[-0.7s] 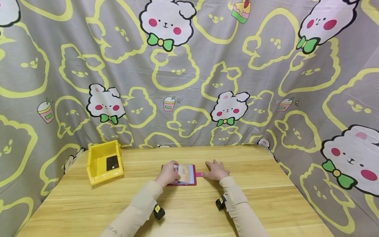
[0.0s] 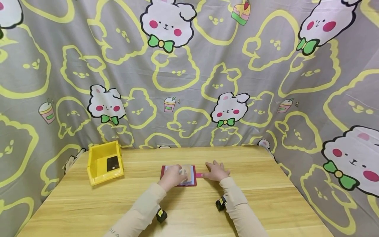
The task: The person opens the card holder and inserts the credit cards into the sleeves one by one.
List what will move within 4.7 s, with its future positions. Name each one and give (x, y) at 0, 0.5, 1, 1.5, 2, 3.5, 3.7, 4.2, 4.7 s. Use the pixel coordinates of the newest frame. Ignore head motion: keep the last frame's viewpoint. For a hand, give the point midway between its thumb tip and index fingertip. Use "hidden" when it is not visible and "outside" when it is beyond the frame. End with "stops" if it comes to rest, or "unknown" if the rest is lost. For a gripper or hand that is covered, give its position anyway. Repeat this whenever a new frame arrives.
gold credit card: (187, 172) (187, 168) (172, 174) stops
black credit card: (113, 163) (113, 163) (113, 163) (113, 163) (113, 163) (112, 161) (112, 160) (110, 157) (107, 151)
left hand: (184, 173) (187, 177) (167, 175) (146, 169) (118, 149) (107, 154) (106, 153) (99, 150) (100, 149)

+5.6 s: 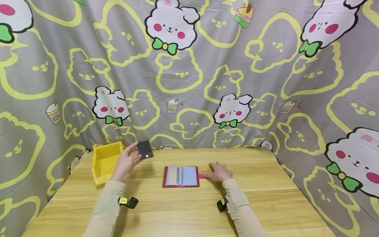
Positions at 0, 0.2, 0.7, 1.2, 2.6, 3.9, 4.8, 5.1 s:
black credit card: (145, 149) (157, 152) (181, 165) (184, 168) (190, 165) (186, 174) (180, 175) (176, 175)
left hand: (138, 149) (150, 152) (175, 165) (179, 167) (162, 171) unknown
right hand: (208, 170) (207, 164) (196, 158) (189, 167) (195, 165) (191, 174) (184, 174) (182, 174)

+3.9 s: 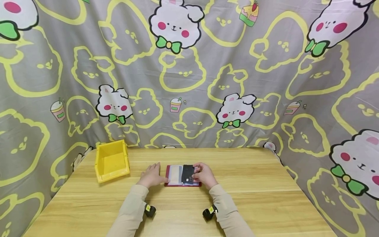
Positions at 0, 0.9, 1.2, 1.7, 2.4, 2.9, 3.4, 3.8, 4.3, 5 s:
red card holder: hidden (182, 176) (182, 176) (182, 176) (183, 176) (183, 176) (183, 176) (188, 175) (192, 175) (192, 175)
black credit card: (188, 174) (182, 174) (179, 174) (177, 175) (177, 174) (177, 174) (177, 174) (183, 172) hidden hidden
right hand: (193, 173) (186, 173) (184, 173) (183, 176) (188, 173) (209, 173) (212, 180) (211, 177) (205, 172) (193, 175)

